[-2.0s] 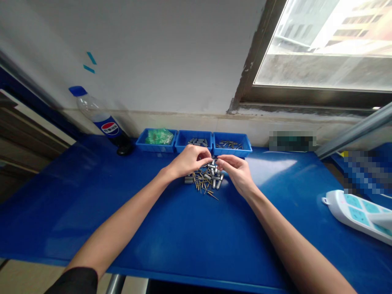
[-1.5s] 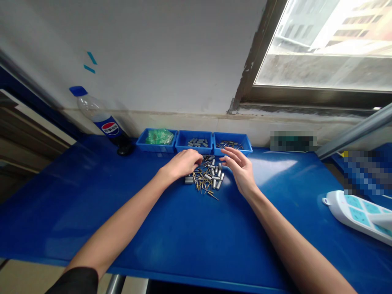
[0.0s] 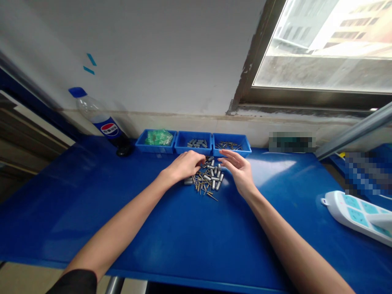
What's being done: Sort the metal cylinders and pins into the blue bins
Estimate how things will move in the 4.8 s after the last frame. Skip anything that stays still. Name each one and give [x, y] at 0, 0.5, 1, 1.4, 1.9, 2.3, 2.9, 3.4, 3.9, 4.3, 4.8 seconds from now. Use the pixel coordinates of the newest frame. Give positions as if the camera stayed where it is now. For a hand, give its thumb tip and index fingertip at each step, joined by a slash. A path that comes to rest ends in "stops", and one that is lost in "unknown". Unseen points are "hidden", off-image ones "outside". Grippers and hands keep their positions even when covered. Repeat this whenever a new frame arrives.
thin metal pin: hidden [208, 156] [213, 160] [214, 164] hidden hidden hidden hidden hidden hidden hidden
left hand: [198, 167]/[204, 167] [205, 157]/[212, 156] [213, 162]/[211, 162] [215, 165]/[213, 165] unknown
right hand: [222, 159]/[222, 152] [222, 160]/[221, 154] [218, 163]/[216, 160] [217, 165]/[215, 162] [227, 157]/[227, 149] [225, 157]/[224, 153] [224, 158]/[223, 155] [219, 161]/[217, 160] stops

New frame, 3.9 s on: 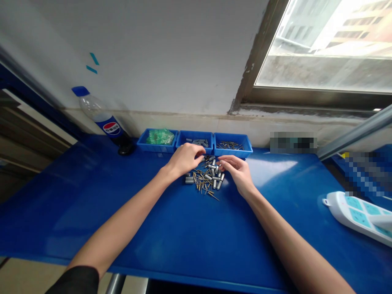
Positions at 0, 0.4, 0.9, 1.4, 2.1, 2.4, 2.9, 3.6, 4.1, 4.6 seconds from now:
silver metal cylinder: hidden hidden hidden hidden hidden hidden [207, 161] [198, 143] hidden hidden
left hand: [202, 156]/[206, 155] [199, 161]/[205, 160] [205, 155]/[210, 157] [213, 160]/[214, 158] [206, 159]/[212, 159] [199, 160]/[205, 160] [206, 160]/[211, 160] [202, 147]/[203, 142] [187, 168]/[198, 169] [204, 159]/[210, 157]

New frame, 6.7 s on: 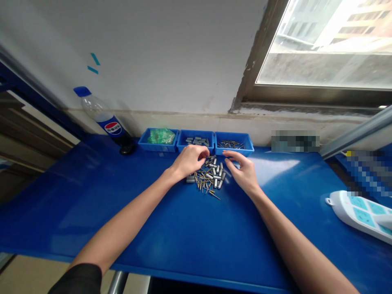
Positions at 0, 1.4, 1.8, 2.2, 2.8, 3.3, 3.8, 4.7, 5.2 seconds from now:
thin metal pin: hidden hidden hidden [223, 166] [225, 159] [222, 159] hidden hidden hidden
thin metal pin: hidden hidden hidden hidden hidden hidden hidden [207, 158] [218, 160]
left hand: [203, 159]/[210, 158] [210, 163]/[212, 162] [210, 163]/[212, 161] [210, 163]/[212, 162] [210, 163]/[212, 161] [210, 162]/[214, 160] [207, 162]/[217, 160] [204, 157]/[208, 158] [215, 162]/[217, 160]
right hand: [226, 159]/[222, 154] [230, 163]/[224, 160] [230, 163]/[222, 156] [225, 168]/[220, 165] [228, 159]/[221, 157] [222, 159]/[221, 159] [228, 157]/[230, 144] [225, 159]/[222, 156] [220, 162]/[219, 158]

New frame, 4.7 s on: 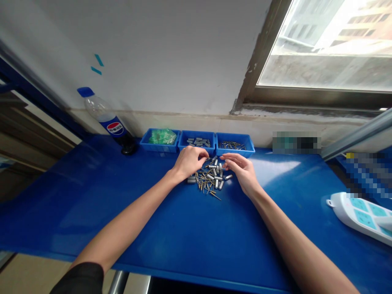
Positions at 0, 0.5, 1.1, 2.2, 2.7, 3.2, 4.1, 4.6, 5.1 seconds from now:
thin metal pin: [208, 158] [219, 161] hidden hidden hidden hidden hidden hidden hidden
thin metal pin: hidden hidden hidden [217, 162] [226, 157] hidden hidden hidden hidden
left hand: [206, 158]/[210, 158] [217, 162]/[218, 161] [201, 164]/[206, 164] [215, 163]/[216, 159] [205, 162]/[209, 158] [200, 161]/[205, 162] [209, 162]/[212, 161] [201, 167]/[206, 164] [208, 159]/[214, 152]
right hand: [226, 160]/[223, 156] [222, 163]/[220, 159] [230, 159]/[230, 147] [220, 165]/[218, 162] [232, 157]/[229, 152] [233, 157]/[229, 151] [220, 166]/[217, 161] [230, 157]/[230, 148] [228, 158]/[225, 153]

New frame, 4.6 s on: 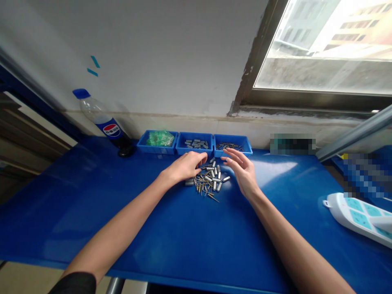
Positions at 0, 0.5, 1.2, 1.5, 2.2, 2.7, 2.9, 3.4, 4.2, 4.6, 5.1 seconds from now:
thin metal pin: hidden [210, 158] [217, 161] hidden hidden hidden hidden hidden hidden hidden hidden
left hand: [199, 169]/[204, 165] [206, 161]/[211, 154] [214, 163]/[212, 159] [205, 164]/[210, 162] [209, 160]/[215, 153] [211, 163]/[217, 158] [211, 164]/[217, 159] [205, 168]/[213, 160] [214, 164]/[217, 157] [207, 168]/[221, 166] [208, 167]/[208, 169]
right hand: [227, 159]/[227, 149] [226, 160]/[223, 155] [222, 163]/[220, 160] [229, 158]/[230, 147] [227, 160]/[224, 154] [221, 164]/[218, 161] [221, 163]/[218, 161] [230, 159]/[230, 150] [221, 163]/[218, 162] [235, 157]/[235, 145] [234, 157]/[232, 148]

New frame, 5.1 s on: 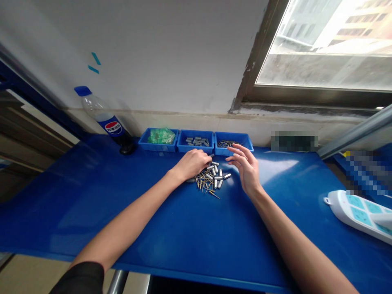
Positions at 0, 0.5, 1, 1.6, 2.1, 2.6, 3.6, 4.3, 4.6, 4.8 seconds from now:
thin metal pin: hidden hidden hidden hidden [213, 160] [223, 158] hidden hidden hidden hidden
left hand: [209, 164]/[209, 167] [215, 155]/[216, 154] [209, 163]/[210, 160] [197, 164]/[203, 165] [207, 161]/[211, 156] [202, 167]/[205, 167] [202, 173]/[205, 173] [199, 169]/[204, 171] [200, 170]/[206, 170] [197, 168]/[202, 170]
right hand: [235, 155]/[233, 145] [228, 156]/[226, 152] [225, 159]/[225, 152] [229, 157]/[230, 147] [218, 165]/[215, 159] [227, 157]/[225, 156] [232, 155]/[228, 149] stops

